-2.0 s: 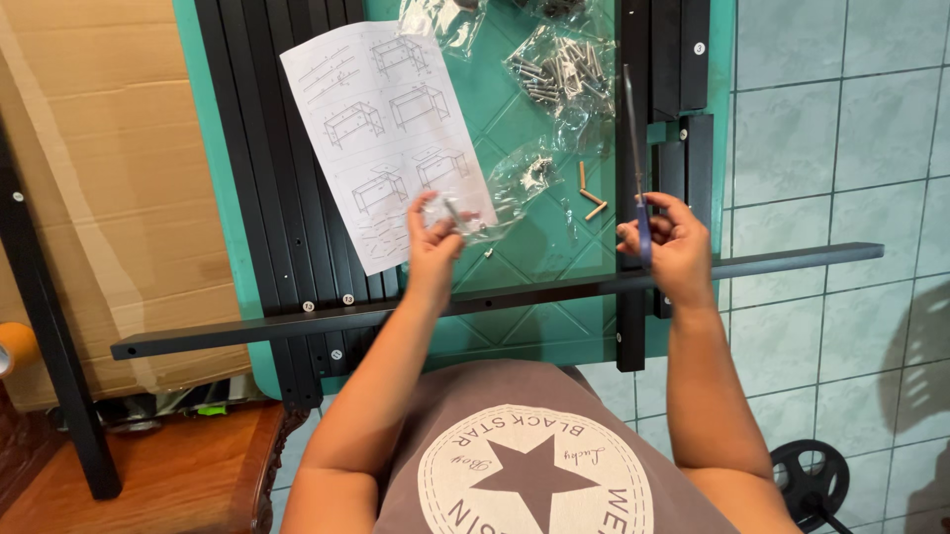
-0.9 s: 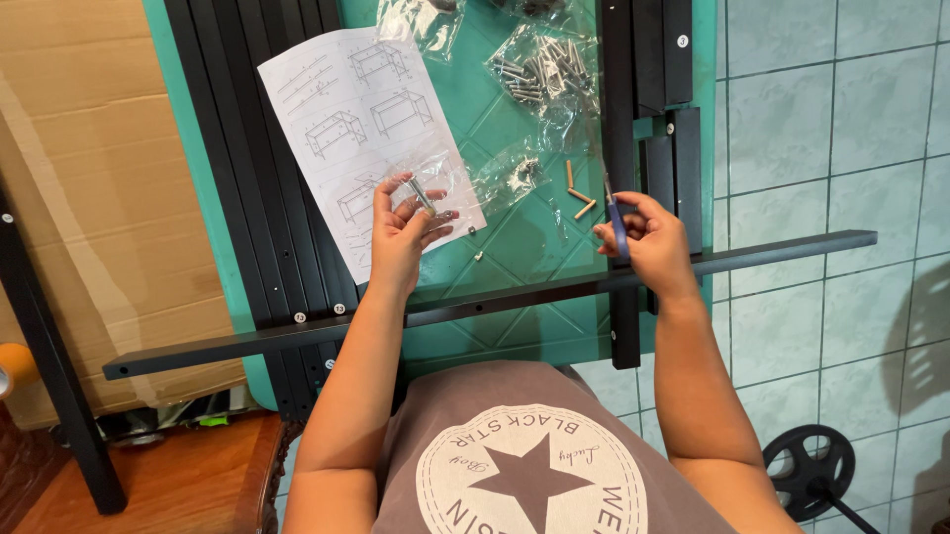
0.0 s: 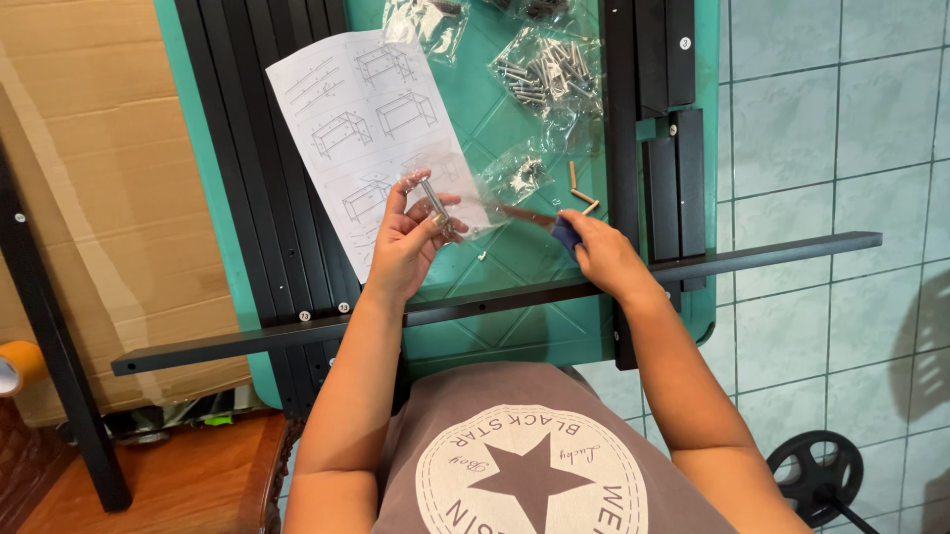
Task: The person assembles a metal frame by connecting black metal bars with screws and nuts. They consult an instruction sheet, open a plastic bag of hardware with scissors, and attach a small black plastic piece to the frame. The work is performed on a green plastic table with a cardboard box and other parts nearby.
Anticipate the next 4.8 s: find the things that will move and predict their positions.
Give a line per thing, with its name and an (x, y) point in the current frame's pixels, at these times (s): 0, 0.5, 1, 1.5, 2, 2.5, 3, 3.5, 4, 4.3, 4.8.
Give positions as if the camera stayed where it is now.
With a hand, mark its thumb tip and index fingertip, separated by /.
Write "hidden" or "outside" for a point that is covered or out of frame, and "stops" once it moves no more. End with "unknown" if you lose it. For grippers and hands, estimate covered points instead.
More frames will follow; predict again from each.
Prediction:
small clear plastic hardware bag: (442, 196) (447, 196) (467, 204) (483, 217) (480, 223) (504, 222) (497, 213) (491, 221) (480, 237) (491, 239) (535, 198)
long silver bolt: (435, 200) (427, 200) (447, 211) (470, 218) (489, 226) (507, 233) (499, 219) (506, 224) (495, 225) (497, 205) (495, 205)
left hand: (436, 220)/(423, 174) (438, 224)/(420, 178) (454, 232)/(439, 189) (475, 244)/(459, 198) (482, 243)/(462, 208) (494, 234)/(502, 220) (489, 221)/(495, 226) (474, 205)/(487, 193) (467, 214)/(471, 212) (474, 216)/(474, 217) (463, 232)/(457, 207)
right hand: (577, 245)/(563, 209) (577, 240)/(571, 213) (564, 224)/(566, 220) (520, 229)/(523, 217) (507, 226)/(506, 224) (504, 224)/(503, 223) (503, 220)/(506, 223) (513, 222)/(520, 208) (502, 239)/(504, 208) (512, 227)/(513, 222) (551, 209)/(541, 210)

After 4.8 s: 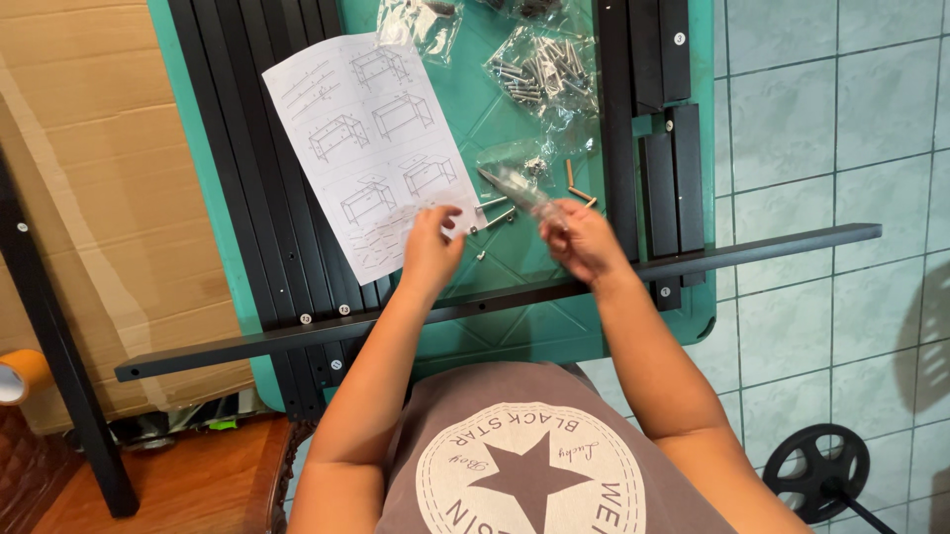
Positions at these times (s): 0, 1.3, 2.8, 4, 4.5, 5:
blue-handled scissors: (537, 209) (586, 185) hidden hidden hidden hidden
small clear plastic hardware bag: (534, 200) (590, 156) hidden hidden hidden hidden
large cardboard box: (116, 211) (116, 211) (116, 211) (106, 320) (80, 313) (68, 318)
thick black metal tube: (37, 285) (37, 285) (37, 285) outside outside outside
orange tape roll: (19, 377) (19, 377) (19, 377) (19, 377) (17, 346) (22, 348)
left hand: (463, 235)/(457, 210) (488, 245)/(483, 219) (133, 495)/(115, 492) (145, 418)/(86, 375) (76, 410)/(47, 381) (69, 416)/(51, 387)
right hand: (551, 210)/(541, 212) (569, 208)/(585, 198) (207, 484)/(197, 468) (180, 397)/(187, 376) (172, 415)/(157, 398) (184, 405)/(176, 391)

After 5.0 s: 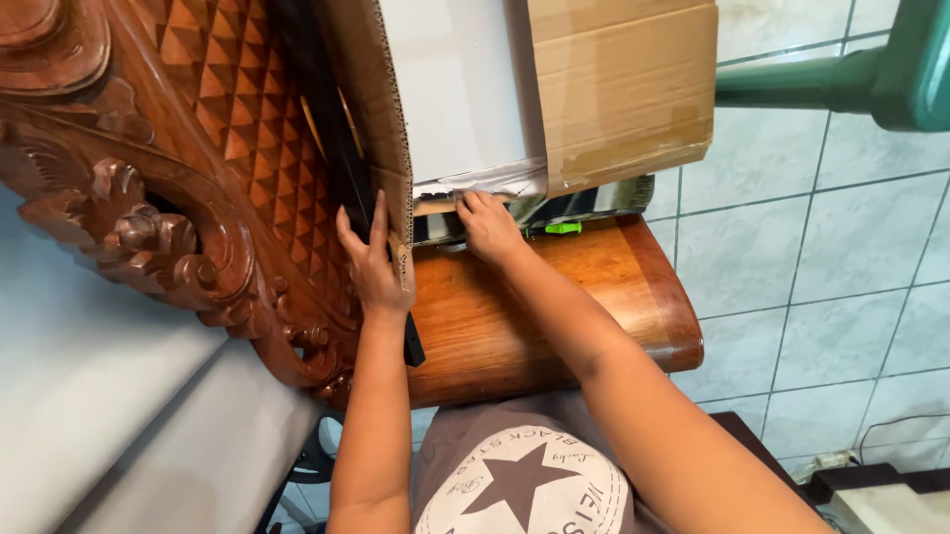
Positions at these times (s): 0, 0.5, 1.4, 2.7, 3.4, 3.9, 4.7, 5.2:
large cardboard box: (512, 89) (520, 89) (517, 94) (505, 103) (502, 104) (501, 110) (513, 116) (545, 110)
thick black metal tube: (341, 148) (351, 151) (357, 160) (359, 174) (357, 174) (358, 178) (360, 169) (368, 144)
orange tape roll: (312, 126) (317, 122) (319, 128) (324, 145) (321, 146) (319, 147) (324, 145) (330, 140)
white foam strip: (482, 177) (498, 173) (493, 179) (497, 185) (486, 188) (470, 177) (517, 184) (627, 98)
left hand: (404, 235)/(379, 193) (412, 241)/(385, 193) (431, 235)/(389, 193) (421, 258)/(396, 200) (426, 258)/(396, 200) (429, 250)/(398, 201) (428, 254)/(400, 201) (458, 234)/(416, 189)
right hand: (468, 222)/(455, 203) (452, 193)/(455, 198) (513, 216)/(500, 202) (498, 207)/(492, 198) (491, 195)/(492, 181) (489, 144)/(484, 138) (565, 197)/(560, 185) (666, 120)/(672, 100)

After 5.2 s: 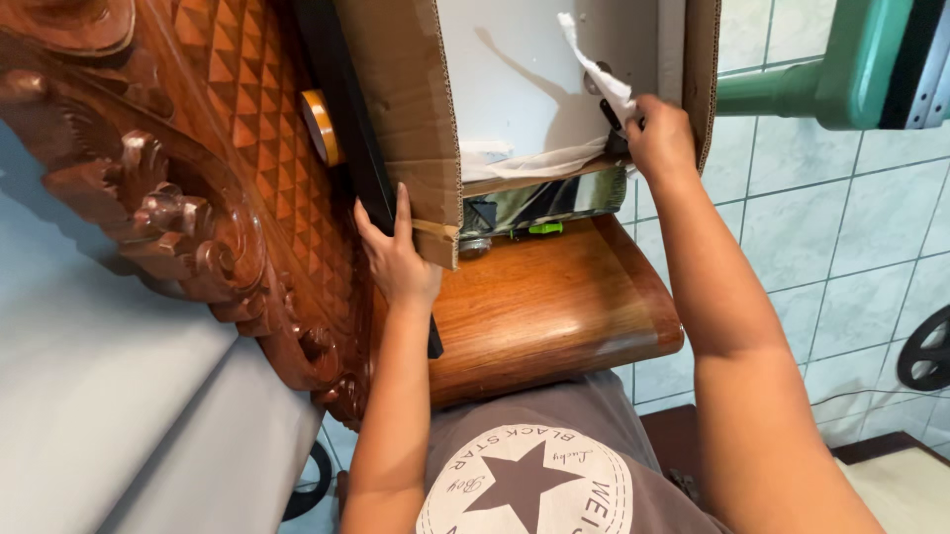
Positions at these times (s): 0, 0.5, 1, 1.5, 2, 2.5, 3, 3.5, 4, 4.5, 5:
small black two-hole plate: hidden hidden hidden (554, 204) (689, 248) (919, 245) outside outside outside outside outside
small black two-hole plate: (610, 114) (610, 114) (592, 101) (589, 226) (780, 330) outside outside outside outside stops
large cardboard box: (527, 89) (517, 80) (485, 43) (485, 39) outside stops
thick black metal tube: (356, 133) (373, 115) (365, 67) (378, 42) outside stops
orange tape roll: (319, 128) (332, 118) (323, 103) (340, 118) (555, 107) stops
white foam strip: (601, 74) (611, 14) outside outside hidden hidden hidden hidden hidden hidden hidden
left hand: (443, 228)/(401, 183) (452, 225)/(413, 175) (457, 213)/(419, 164) (445, 217)/(433, 151) (610, 210)/(624, 183) outside outside outside outside outside outside
right hand: (634, 118)/(639, 100) (626, 107)/(635, 90) (587, 111)/(604, 102) (565, 193)/(557, 193) (753, 231)/(690, 231) outside/(919, 241) outside outside outside outside outside

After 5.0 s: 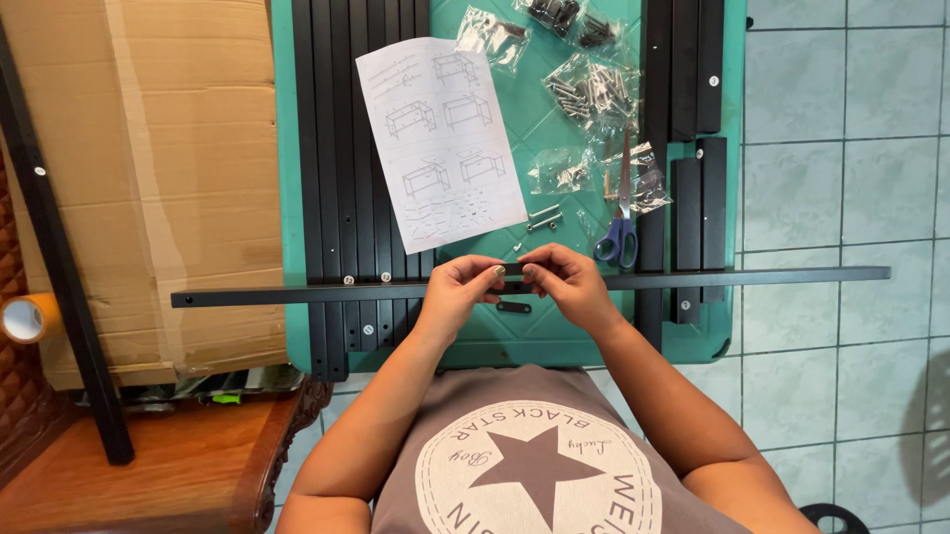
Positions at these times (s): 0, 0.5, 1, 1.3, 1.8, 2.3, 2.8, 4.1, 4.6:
long black metal bar with holes: (524, 288) (524, 288) (524, 288) (524, 288) (524, 288) (516, 276) (521, 274) (536, 277) (545, 289)
small black two-hole plate: (514, 268) (515, 265) (515, 263) (512, 263) (563, 243) (563, 255) (562, 262) (597, 269) (583, 280)
left hand: (497, 270)/(503, 267) (491, 264)/(496, 264) (491, 264)/(496, 263) (491, 263)/(496, 259) (458, 266)/(452, 259) (469, 284)/(488, 251) (473, 278)/(489, 252) (500, 277)/(498, 279) (509, 259)/(501, 286)
right hand: (530, 269)/(523, 263) (521, 277)/(519, 255) (523, 275)/(518, 254) (523, 272)/(519, 250) (569, 254)/(571, 236) (578, 261)/(573, 256) (578, 267)/(571, 260) (606, 280)/(612, 262) (577, 293)/(579, 274)

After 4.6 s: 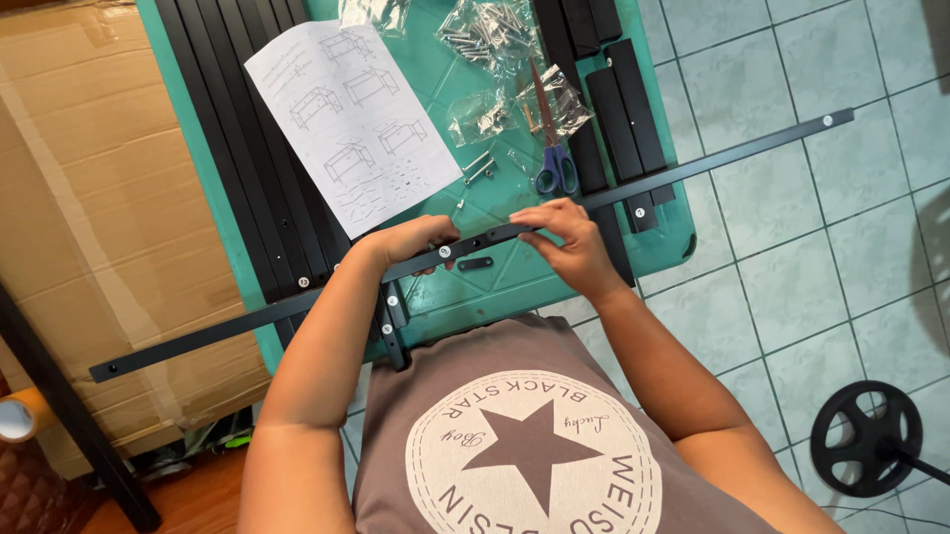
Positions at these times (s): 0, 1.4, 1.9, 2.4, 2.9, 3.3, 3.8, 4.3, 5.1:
long black metal bar with holes: (479, 242) (497, 253) (491, 246) (483, 246) (482, 246) (487, 244) (488, 220) (488, 209) (412, 243)
small black two-hole plate: (522, 225) (491, 220) (489, 214) (487, 214) (486, 214) (509, 206) (534, 214) (541, 217) (352, 237)
left hand: (453, 227)/(455, 256) (470, 267)/(457, 279) (465, 257)/(442, 250) (460, 256)/(438, 250) (456, 255)/(439, 253) (447, 273)/(438, 245) (447, 244)/(439, 228) (456, 246)/(439, 214) (291, 325)/(278, 320)
right hand: (521, 240)/(516, 220) (503, 215)/(509, 214) (497, 209)/(507, 211) (491, 210)/(501, 212) (493, 210)/(501, 213) (522, 199)/(521, 203) (550, 206)/(547, 215) (555, 208)/(552, 217) (366, 234)/(362, 233)

